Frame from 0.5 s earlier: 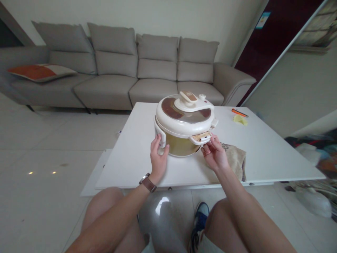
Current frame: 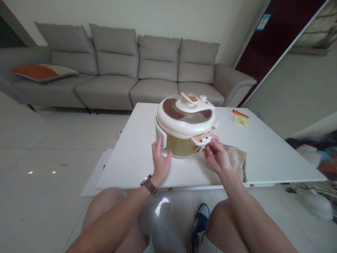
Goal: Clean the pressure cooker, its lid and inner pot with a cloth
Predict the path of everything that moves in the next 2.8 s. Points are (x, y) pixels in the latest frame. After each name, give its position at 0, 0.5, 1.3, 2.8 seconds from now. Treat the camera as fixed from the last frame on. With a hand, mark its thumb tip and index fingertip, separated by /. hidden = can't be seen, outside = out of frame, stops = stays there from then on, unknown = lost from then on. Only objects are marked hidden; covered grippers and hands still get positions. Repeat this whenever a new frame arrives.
beige patterned cloth: (235, 162) (235, 162) (235, 162) (226, 162)
left hand: (169, 151)/(162, 135) (168, 151)/(163, 134) (163, 145)/(159, 129) (160, 139)/(158, 127)
right hand: (212, 139)/(212, 139) (211, 142)/(213, 138) (202, 153)/(205, 140) (230, 147)/(231, 151)

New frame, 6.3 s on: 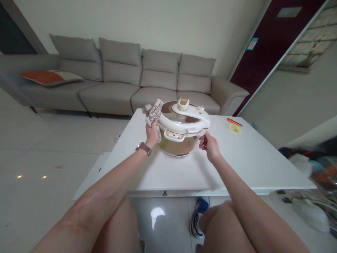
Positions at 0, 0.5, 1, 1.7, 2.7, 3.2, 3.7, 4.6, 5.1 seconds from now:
beige patterned cloth: (154, 115) (166, 113) (167, 118) (151, 127) (157, 141) (156, 133) (159, 127) (163, 114) (152, 121)
left hand: (156, 117)/(155, 112) (172, 125)/(173, 116) (173, 133)/(175, 124) (151, 126)/(153, 122) (156, 138)/(158, 137) (159, 133)/(160, 129) unknown
right hand: (207, 128)/(201, 139) (192, 143)/(192, 153) (192, 156)/(192, 158) (192, 159)/(191, 161) (191, 162)/(190, 164) (190, 163)/(189, 164) (191, 164)/(189, 165) stops

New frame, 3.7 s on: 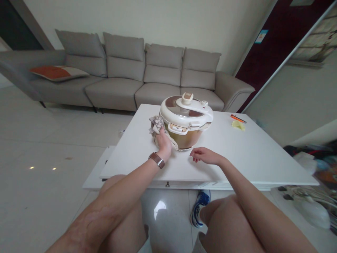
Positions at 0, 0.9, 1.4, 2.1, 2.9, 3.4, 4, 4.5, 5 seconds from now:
beige patterned cloth: (163, 120) (167, 108) (156, 115) (178, 115) (158, 122) (172, 121) (181, 127) (180, 124) (159, 121)

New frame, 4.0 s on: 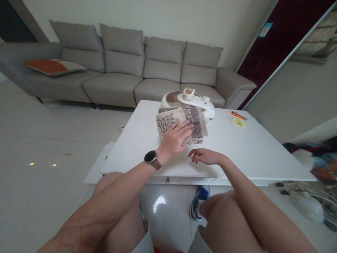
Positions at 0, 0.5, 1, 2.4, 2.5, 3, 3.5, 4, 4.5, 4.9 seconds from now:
beige patterned cloth: (182, 122) (181, 120) (160, 116) (182, 145) (190, 148) (172, 141) (142, 106) (158, 131) (162, 123) (170, 140)
left hand: (190, 142)/(195, 132) (187, 135)/(191, 125) (158, 116)/(160, 113) (172, 134)/(177, 133) (179, 136)/(185, 136) (162, 129)/(164, 128) (147, 111)/(148, 108) (158, 127)/(158, 124) (162, 123)/(163, 119) (166, 136)/(168, 135)
right hand: (193, 159)/(189, 159) (193, 159)/(189, 159) (192, 158)/(189, 159) (206, 134)/(207, 126) (206, 135)/(207, 126) stops

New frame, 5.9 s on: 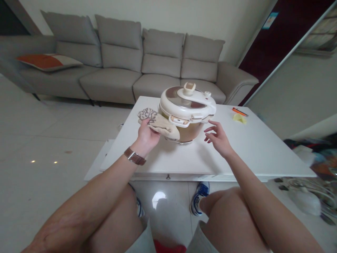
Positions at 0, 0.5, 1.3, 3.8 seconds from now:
beige patterned cloth: (160, 124) (162, 125) (153, 112) (158, 125)
left hand: (152, 118)/(156, 113) (155, 119)/(159, 114) (153, 108)/(153, 102) (157, 119)/(158, 118)

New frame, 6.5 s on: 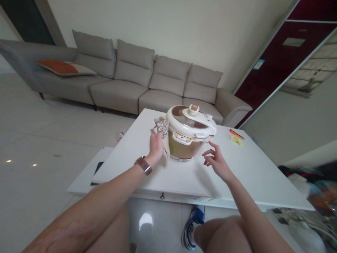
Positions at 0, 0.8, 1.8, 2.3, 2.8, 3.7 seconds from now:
beige patterned cloth: (162, 133) (177, 155) (196, 165) (194, 167) (239, 153) (220, 127)
left hand: (163, 131)/(164, 128) (179, 150)/(179, 147) unknown
right hand: (204, 156)/(208, 143) (204, 151)/(211, 140) (231, 154)/(204, 153) (219, 163)/(204, 167) (254, 156)/(244, 145) (217, 134)/(216, 128)

